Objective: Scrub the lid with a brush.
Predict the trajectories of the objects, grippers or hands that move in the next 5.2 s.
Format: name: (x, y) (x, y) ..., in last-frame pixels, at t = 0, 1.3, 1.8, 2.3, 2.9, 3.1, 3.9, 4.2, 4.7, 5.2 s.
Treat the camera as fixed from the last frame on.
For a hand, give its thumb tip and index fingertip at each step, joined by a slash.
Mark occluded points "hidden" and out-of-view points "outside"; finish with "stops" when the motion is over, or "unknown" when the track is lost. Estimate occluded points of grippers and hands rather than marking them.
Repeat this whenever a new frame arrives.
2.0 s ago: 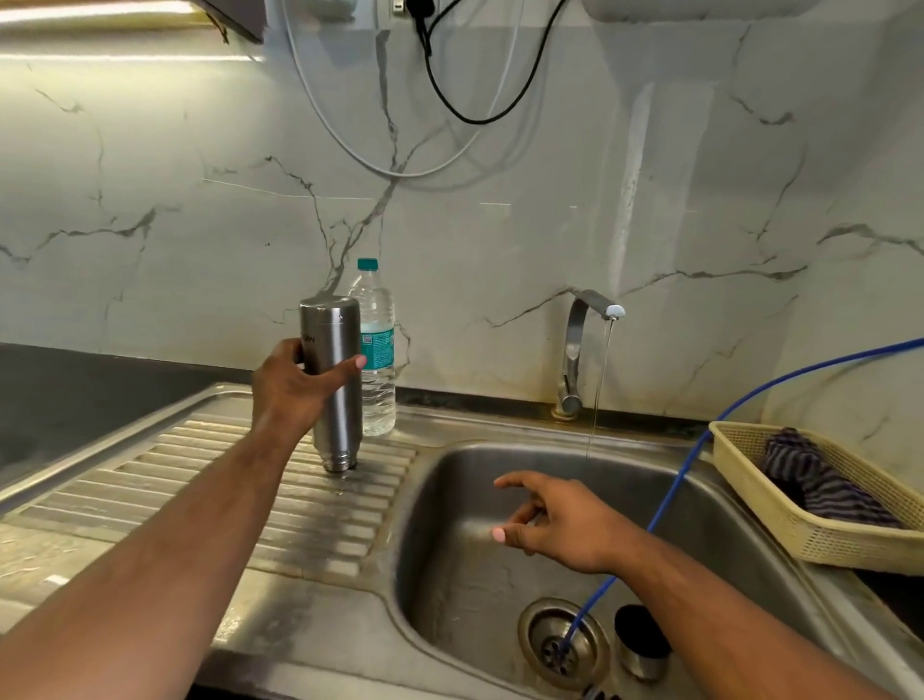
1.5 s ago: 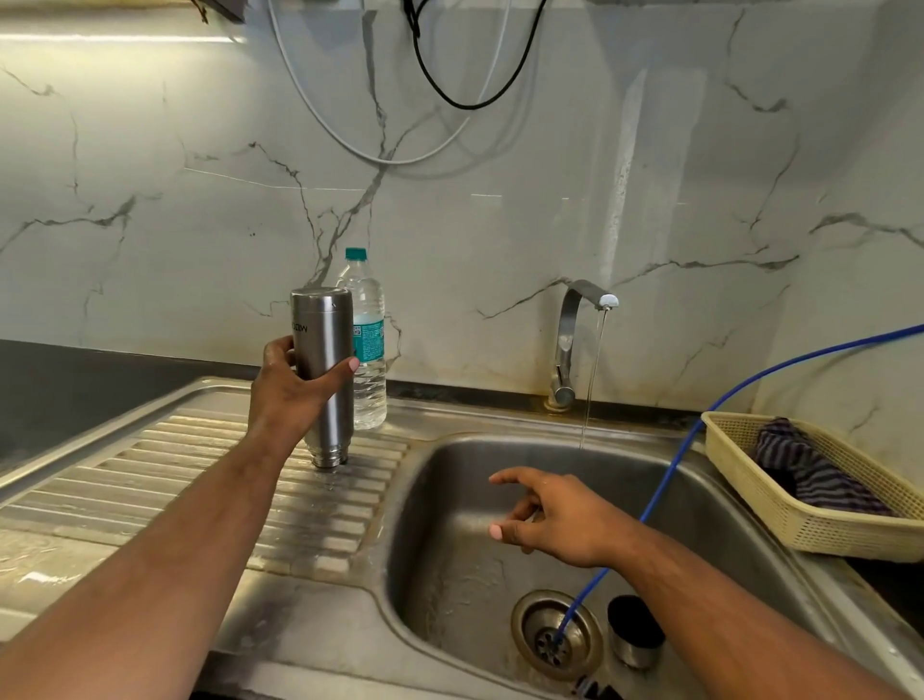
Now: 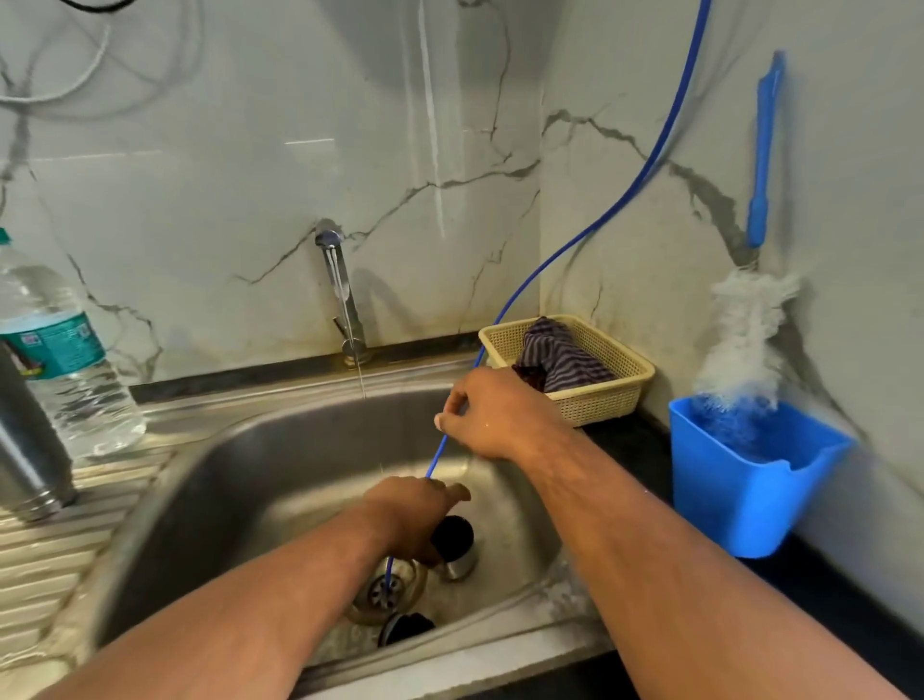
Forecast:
steel thermos cup lid with black lining: (453, 547) (362, 381) (361, 374) (369, 420) (366, 399) (361, 396) (427, 442) (433, 445) (429, 450) (424, 449)
blue and white bottle brush: (749, 318) (749, 318) (749, 318) (749, 318) (749, 318) (749, 318) (749, 318) (753, 355) (774, 280) (826, 225)
left hand: (434, 568)/(465, 500) (373, 394)/(359, 382) (381, 390)/(341, 359) (371, 391)/(366, 412) (390, 403)/(367, 384) (385, 408)/(365, 402) (457, 482)/(435, 427) (460, 487)/(433, 434) (454, 486)/(426, 437) (449, 485)/(421, 435)
right hand: (435, 414)/(446, 422) (429, 427)/(438, 439) (421, 431)/(432, 441) (422, 443)/(435, 452) (409, 450)/(423, 455) (406, 449)/(420, 456) (601, 326)/(571, 320) (804, 386)/(681, 335) (832, 290)/(713, 290) (878, 239)/(747, 227)

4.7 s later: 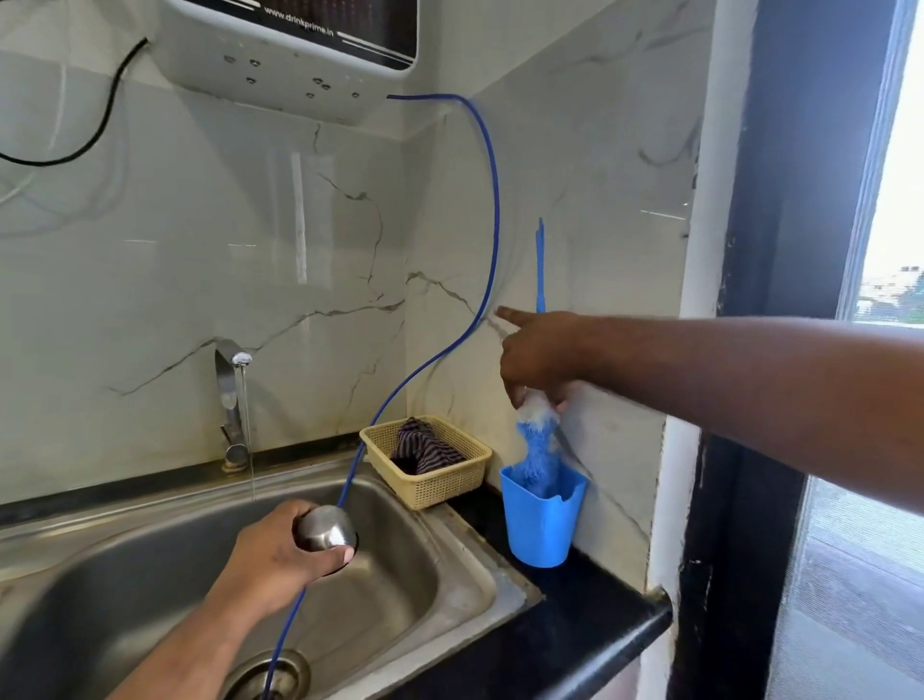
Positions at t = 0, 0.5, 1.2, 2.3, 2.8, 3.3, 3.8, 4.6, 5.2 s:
steel thermos cup lid with black lining: (326, 533) (322, 533) (318, 527) (159, 533) (171, 528) (175, 521) (183, 512) (185, 513) (189, 519)
blue and white bottle brush: (539, 393) (552, 367) (552, 351) (275, 483) (280, 483) stops
left hand: (352, 555)/(326, 519) (348, 556)/(321, 519) (351, 547)/(318, 519) (140, 507)/(175, 519) (135, 514)/(189, 510) (152, 481)/(189, 492) (157, 488)/(193, 491) (159, 482)/(192, 491) (146, 499)/(201, 498)
right hand: (564, 398)/(514, 398) (573, 374)/(523, 364) (576, 371)/(530, 357) (245, 503)/(235, 441) (250, 503)/(237, 445) (253, 499)/(247, 437) (253, 496)/(248, 436) (257, 497)/(253, 438) (252, 504)/(247, 443)

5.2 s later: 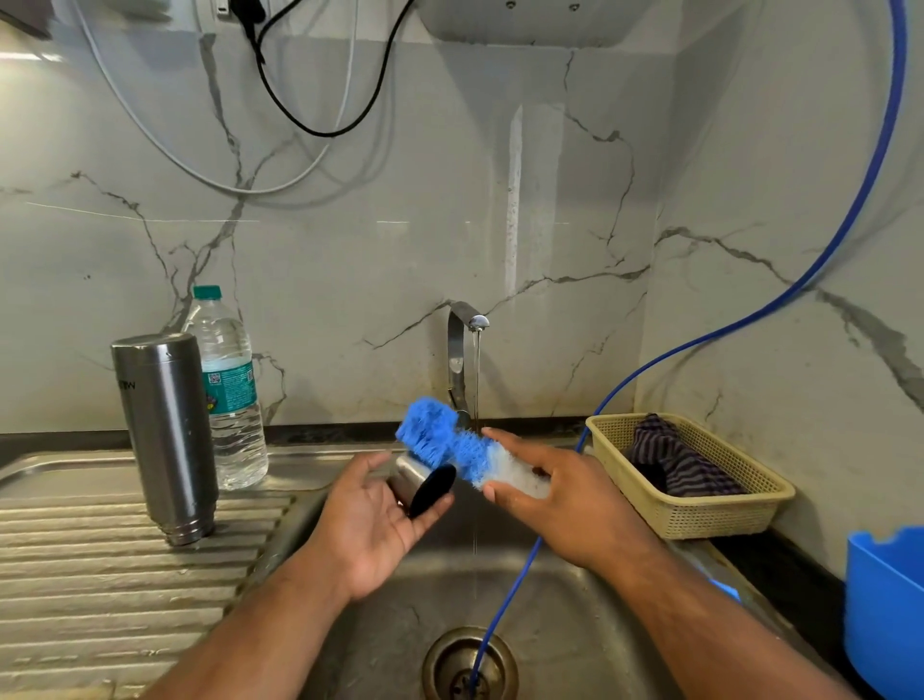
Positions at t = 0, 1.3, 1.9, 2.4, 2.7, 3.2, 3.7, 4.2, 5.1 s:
steel thermos cup lid with black lining: (423, 483) (403, 474) (410, 478) (413, 465) (407, 470) (411, 471) (411, 479) (401, 481) (405, 473)
left hand: (390, 454)/(433, 463) (445, 472)/(433, 457) (463, 493)/(440, 470) (398, 432)/(421, 443) (373, 424)/(420, 434) (380, 427)/(428, 441) (389, 432)/(431, 447) (360, 422)/(411, 457) (401, 449)/(418, 450)

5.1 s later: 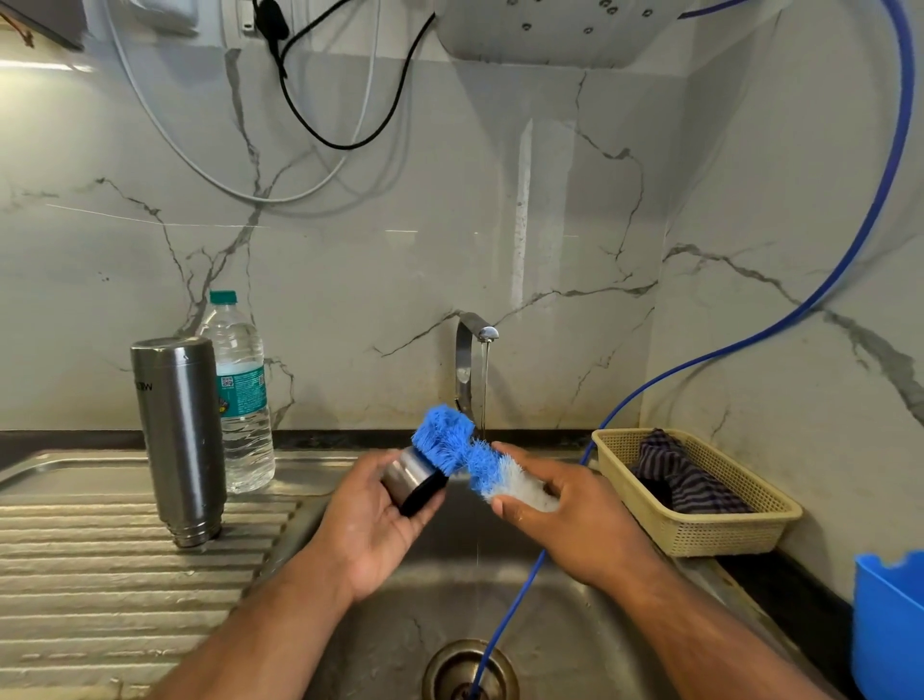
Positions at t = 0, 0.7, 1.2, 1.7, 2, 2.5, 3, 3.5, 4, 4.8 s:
steel thermos cup lid with black lining: (413, 481) (414, 484) (418, 494) (426, 480) (414, 488) (435, 481) (416, 484) (409, 477) (416, 508) (417, 496)
blue and white bottle brush: (530, 489) (524, 484) (515, 489) (533, 480) (518, 487) (530, 477) (526, 483) (531, 481) (515, 507) (526, 498)
left hand: (410, 457)/(426, 459) (411, 459)/(426, 455) (413, 433)/(434, 456) (426, 460)/(439, 462) (416, 447)/(435, 464) (427, 464)/(444, 462) (422, 445)/(436, 454) (447, 485)/(438, 465) (453, 527)/(439, 479) (445, 530)/(430, 479)
right hand: (493, 500)/(492, 437) (491, 497)/(488, 439) (482, 504)/(477, 444) (496, 495)/(493, 438) (487, 504)/(479, 447) (497, 493)/(496, 435) (491, 503)/(489, 441) (494, 503)/(492, 442) (481, 522)/(470, 455) (484, 521)/(476, 459)

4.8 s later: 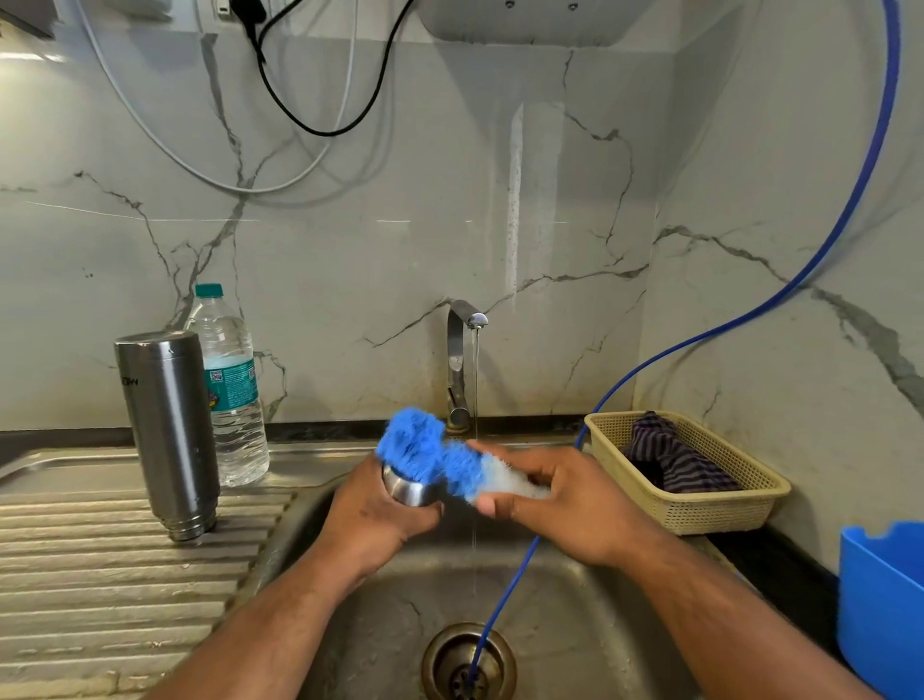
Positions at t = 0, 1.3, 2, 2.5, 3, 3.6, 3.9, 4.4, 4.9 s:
steel thermos cup lid with black lining: (410, 483) (422, 482) (416, 480) (422, 493) (419, 494) (416, 493) (410, 499) (396, 457) (408, 464)
blue and white bottle brush: (517, 482) (536, 468) (543, 470) (521, 481) (528, 480) (523, 484) (519, 488) (520, 466) (520, 469)
left hand: (438, 516)/(422, 467) (458, 515)/(435, 460) (452, 516)/(430, 463) (456, 520)/(445, 473) (456, 519)/(440, 477) (449, 519)/(437, 475) (449, 520)/(439, 480) (350, 418)/(405, 442) (388, 432)/(420, 450)
right hand: (475, 505)/(467, 444) (499, 482)/(484, 420) (507, 485)/(487, 422) (485, 501)/(464, 433) (490, 498)/(472, 427) (486, 509)/(468, 440) (482, 509)/(467, 439) (480, 485)/(473, 421) (484, 480)/(484, 412)

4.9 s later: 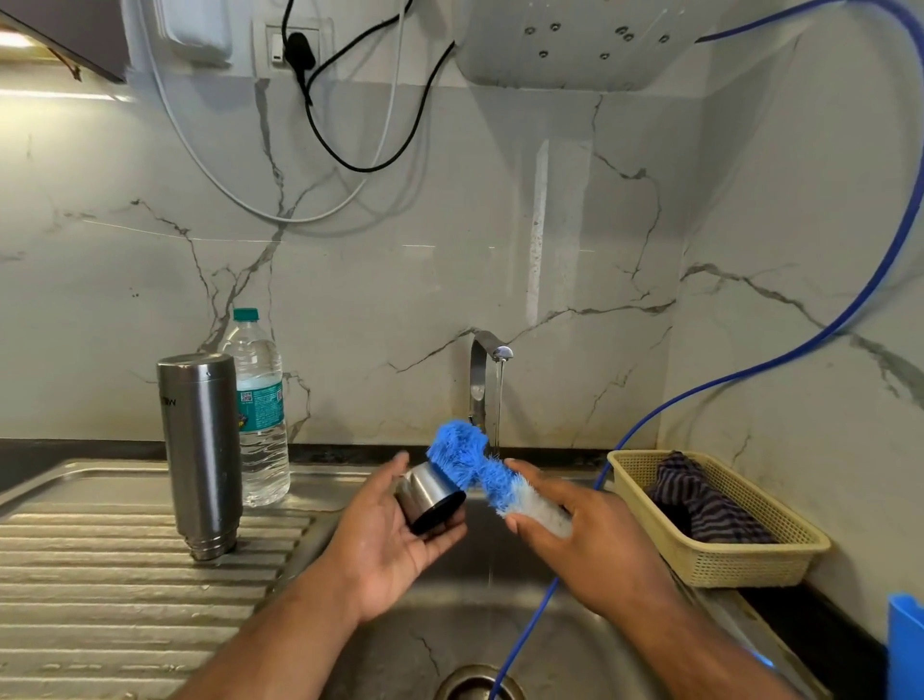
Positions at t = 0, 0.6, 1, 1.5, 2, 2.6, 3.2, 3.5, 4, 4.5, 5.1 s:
steel thermos cup lid with black lining: (429, 497) (417, 493) (433, 491) (428, 489) (428, 479) (416, 494) (425, 490) (423, 502) (444, 496) (419, 493) (387, 475)
blue and white bottle brush: (543, 509) (537, 507) (550, 508) (542, 507) (541, 507) (529, 512) (529, 507) (522, 512) (539, 505) (558, 486) (535, 519)
left hand: (410, 463)/(440, 482) (442, 485)/(444, 473) (414, 460)/(446, 473) (435, 475)/(444, 476) (418, 465)/(439, 460) (425, 453)/(437, 469) (447, 471)/(449, 469) (414, 453)/(443, 467) (455, 480)/(458, 480) (394, 445)/(435, 483) (346, 434)/(404, 454)
right hand: (506, 518)/(507, 448) (499, 519)/(497, 452) (513, 515)/(513, 453) (503, 514)/(508, 446) (509, 511)/(515, 444) (492, 522)/(494, 454) (494, 518)/(496, 447) (488, 525)/(488, 454) (501, 513)/(505, 446) (516, 500)/(521, 432) (497, 536)/(494, 467)

